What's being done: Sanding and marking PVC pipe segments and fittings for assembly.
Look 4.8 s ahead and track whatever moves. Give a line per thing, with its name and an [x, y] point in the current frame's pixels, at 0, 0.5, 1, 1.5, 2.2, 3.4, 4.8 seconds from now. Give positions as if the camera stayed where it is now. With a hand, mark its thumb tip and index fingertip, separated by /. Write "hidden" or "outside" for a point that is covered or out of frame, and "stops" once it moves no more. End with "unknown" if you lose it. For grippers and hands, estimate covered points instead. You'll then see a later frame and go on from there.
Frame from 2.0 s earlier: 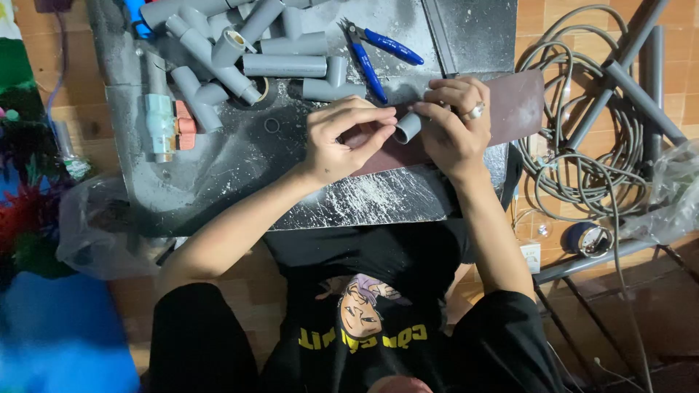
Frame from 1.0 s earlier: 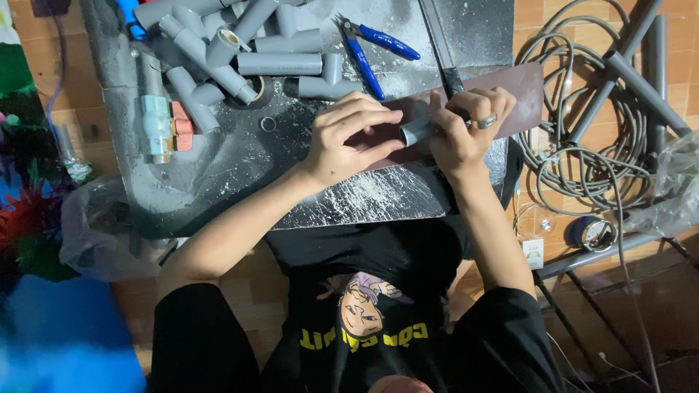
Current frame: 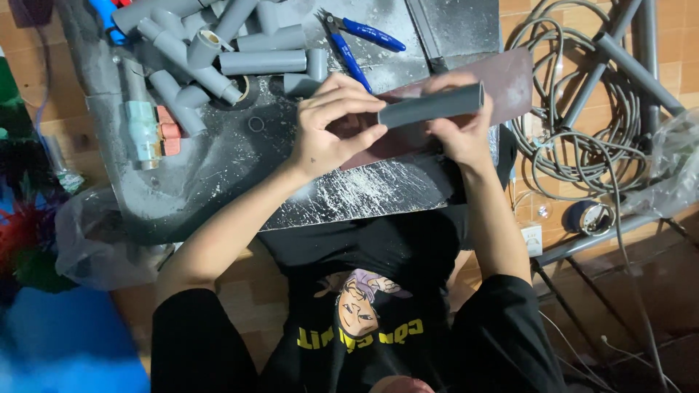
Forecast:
short grey PVC pipe segment: [430, 106] [427, 92] [412, 75] [404, 38] [368, 49] [412, 12] [388, 38]
blue-handled cutters: [351, 40] [351, 40] [351, 40] [351, 40] [351, 40] [349, 6] [343, 42]
left hand: [382, 126]/[380, 106] [380, 136]/[380, 119] [369, 113]/[374, 109] [371, 107]/[380, 102] [364, 85]/[370, 77] [372, 109]/[354, 42] [359, 119]/[343, 44]
right hand: [429, 124]/[436, 86] [404, 103]/[413, 93] [399, 98]/[418, 83] [398, 54]/[415, 29] [361, 72]/[383, 35] [367, 30]/[380, 47] [346, 92]/[349, 43]

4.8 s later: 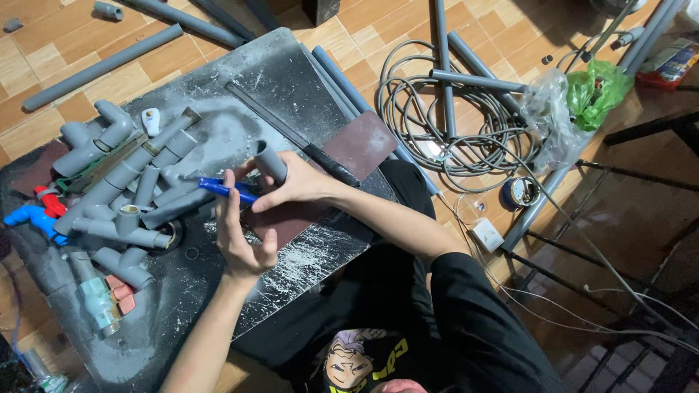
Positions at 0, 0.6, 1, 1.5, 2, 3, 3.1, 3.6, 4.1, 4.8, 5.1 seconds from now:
short grey PVC pipe segment: [271, 163] [265, 173] [260, 184] [266, 182] [268, 182] [270, 184] [269, 183] [270, 183] [271, 181] [273, 179] [312, 143]
blue-handled cutters: [222, 189] [214, 208] [211, 212] [210, 213] [208, 206] [208, 204] [208, 204] [208, 202] [209, 202] [208, 201] [235, 198]
left hand: [271, 226]/[230, 186] [268, 228]/[234, 189] [253, 225]/[245, 190] [253, 229]/[227, 195] [251, 228]/[225, 191] [253, 226]/[235, 190] [255, 225]/[235, 190] [253, 222]/[238, 190] [254, 224]/[240, 190] [249, 221]/[239, 192] [273, 215]/[261, 191]
right hand: [257, 211]/[246, 178] [261, 224]/[270, 195] [262, 229]/[265, 205] [260, 224]/[269, 204] [259, 223]/[272, 207] [254, 223]/[278, 208] [254, 223]/[279, 208] [254, 222]/[280, 206] [253, 222]/[279, 207] [260, 217]/[267, 197] [297, 160]/[321, 152]

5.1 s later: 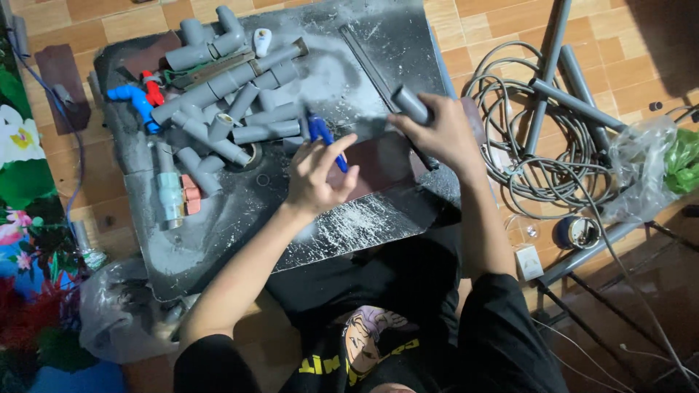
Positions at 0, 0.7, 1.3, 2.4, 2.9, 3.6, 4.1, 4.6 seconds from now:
short grey PVC pipe segment: [412, 105] [443, 167] [440, 181] [425, 159] [428, 159] [430, 164] [437, 171] [390, 142]
blue-handled cutters: [322, 135] [345, 110] stops
left hand: [352, 164]/[350, 136] [367, 165]/[367, 126] [344, 142]/[348, 132] [371, 197]/[369, 175] [370, 192]/[367, 173] [372, 187]/[369, 173] [368, 184]/[369, 169] [374, 178]/[365, 167]
right hand: [392, 117]/[415, 117] [427, 156]/[448, 165] [428, 164]/[440, 170] [425, 170]/[437, 157] [434, 158]/[432, 151] [436, 149]/[435, 161] [452, 148]/[449, 165] [378, 151]/[389, 138]

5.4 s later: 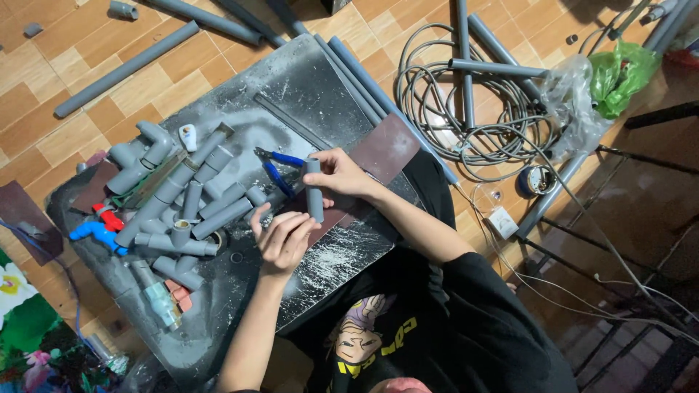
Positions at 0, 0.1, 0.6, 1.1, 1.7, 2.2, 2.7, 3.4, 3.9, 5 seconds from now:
short grey PVC pipe segment: [315, 191] [315, 191] [318, 192] [312, 186] [346, 197] [352, 197] [352, 201] [343, 191] [354, 201] [341, 183]
left hand: [318, 220]/[312, 219] [317, 220]/[314, 220] [313, 220]/[311, 217] [305, 217]/[305, 212] [330, 224]/[320, 201] [334, 227]/[318, 202] stops
right hand: [305, 179]/[308, 181] [305, 177]/[306, 180] [308, 177]/[309, 182] [304, 194]/[296, 176] [341, 208]/[340, 192] [338, 204]/[335, 190] [345, 208]/[340, 190] [343, 203]/[338, 186] [350, 211]/[341, 192] [339, 204]/[333, 183]

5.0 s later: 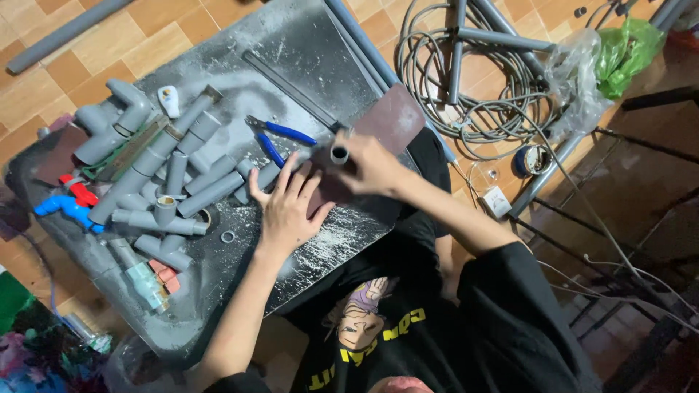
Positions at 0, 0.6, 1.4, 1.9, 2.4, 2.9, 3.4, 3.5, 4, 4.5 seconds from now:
short grey PVC pipe segment: [340, 156] [341, 158] [358, 176] [349, 156] [359, 161] [346, 167] [357, 159] [343, 145] [347, 170] [346, 154]
right hand: [337, 179]/[332, 156] [340, 176]/[335, 156] [346, 185]/[345, 168] [339, 172]/[338, 158] [341, 174]/[341, 156] [335, 179]/[338, 162] [340, 171]/[342, 153] [331, 166]/[337, 149] [338, 187]/[340, 167] [333, 166]/[334, 140]

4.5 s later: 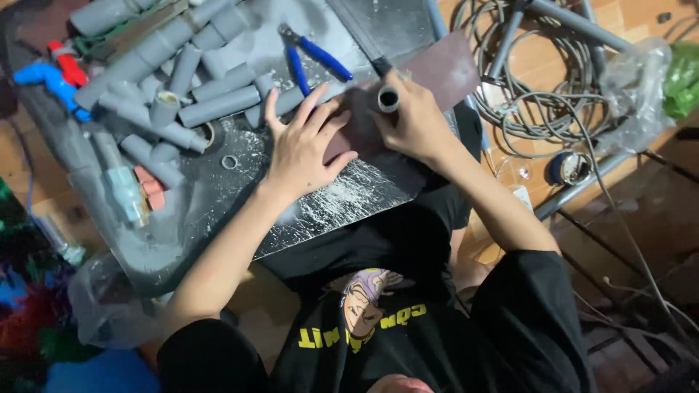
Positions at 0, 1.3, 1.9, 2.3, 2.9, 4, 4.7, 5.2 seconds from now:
short grey PVC pipe segment: [389, 100] [380, 113] [323, 48] [311, 78] [303, 106] [313, 71] [319, 72] [327, 67]
left hand: [355, 155]/[346, 118] [350, 149]/[340, 114] [291, 108]/[295, 102] [277, 100]/[276, 97] [303, 122]/[274, 86] [304, 127]/[281, 77] [309, 128]/[289, 80] [320, 129]/[298, 83]
right hand: [370, 113]/[379, 81] [371, 135]/[376, 102] [333, 68]/[335, 61] [320, 95]/[347, 94] [316, 106]/[300, 83] [323, 89]/[303, 53] [321, 91]/[299, 56] [336, 84]/[310, 48]

